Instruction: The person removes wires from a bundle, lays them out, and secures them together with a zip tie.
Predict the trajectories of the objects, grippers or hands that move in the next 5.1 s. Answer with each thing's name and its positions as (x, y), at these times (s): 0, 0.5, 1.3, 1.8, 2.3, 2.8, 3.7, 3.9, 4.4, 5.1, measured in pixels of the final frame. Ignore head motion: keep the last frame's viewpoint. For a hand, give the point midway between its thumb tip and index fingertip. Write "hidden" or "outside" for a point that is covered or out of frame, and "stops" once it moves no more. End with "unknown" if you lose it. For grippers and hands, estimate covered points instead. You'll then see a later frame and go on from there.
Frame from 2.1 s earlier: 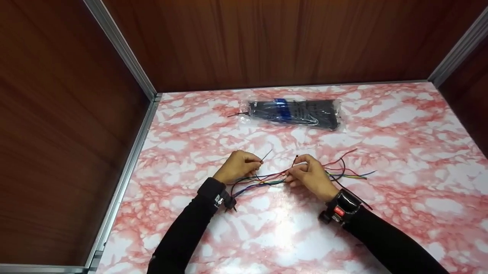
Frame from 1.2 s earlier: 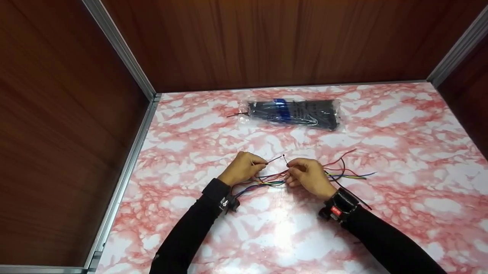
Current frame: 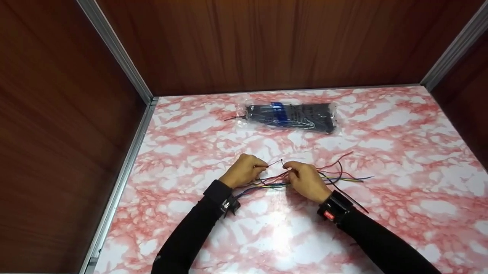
black zip tie: (266, 185) (267, 184) (265, 190) (265, 192) (270, 180) (277, 168) (279, 163) (280, 166) (274, 168) (284, 159)
left hand: (271, 165) (272, 164) (272, 165) (281, 162) (282, 161) (281, 164) (271, 166) (271, 165) (267, 167) (258, 171)
right hand: (290, 168) (289, 165) (289, 160) (286, 160) (288, 162) (283, 165) (311, 158) (305, 163) (296, 168) (326, 149)

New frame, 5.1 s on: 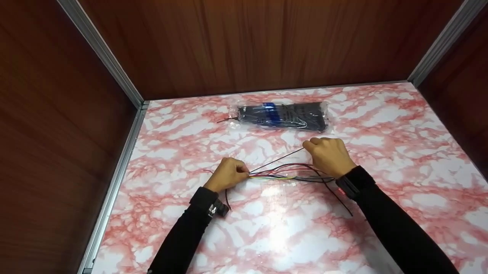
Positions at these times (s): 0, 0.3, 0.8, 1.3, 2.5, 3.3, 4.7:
bundle of multicolored wires: (281, 174) (281, 176) (280, 177) (282, 178) (277, 176) (270, 170) (269, 166)
black zip tie: (278, 159) (278, 160) (278, 160) (279, 161) (271, 170) (239, 205) (230, 207)
left hand: (252, 172) (253, 177) (251, 180) (253, 179) (253, 178) (247, 169) (233, 172)
right hand: (319, 148) (318, 146) (316, 146) (317, 148) (284, 162) (280, 172) (309, 170)

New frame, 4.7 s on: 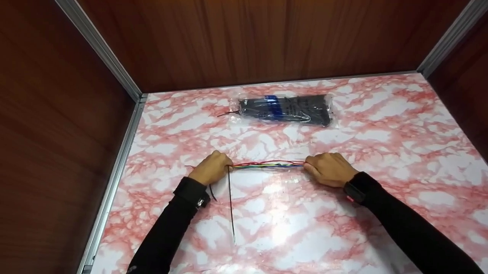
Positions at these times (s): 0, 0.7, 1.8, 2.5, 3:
bundle of multicolored wires: (271, 164) (273, 165) (272, 167) (279, 147) (279, 146)
black zip tie: (231, 204) (218, 205) (221, 195) (245, 185) (242, 190)
left hand: (234, 168) (235, 163) (231, 158) (242, 153) (237, 151)
right hand: (312, 166) (321, 161) (324, 170) (328, 148) (326, 142)

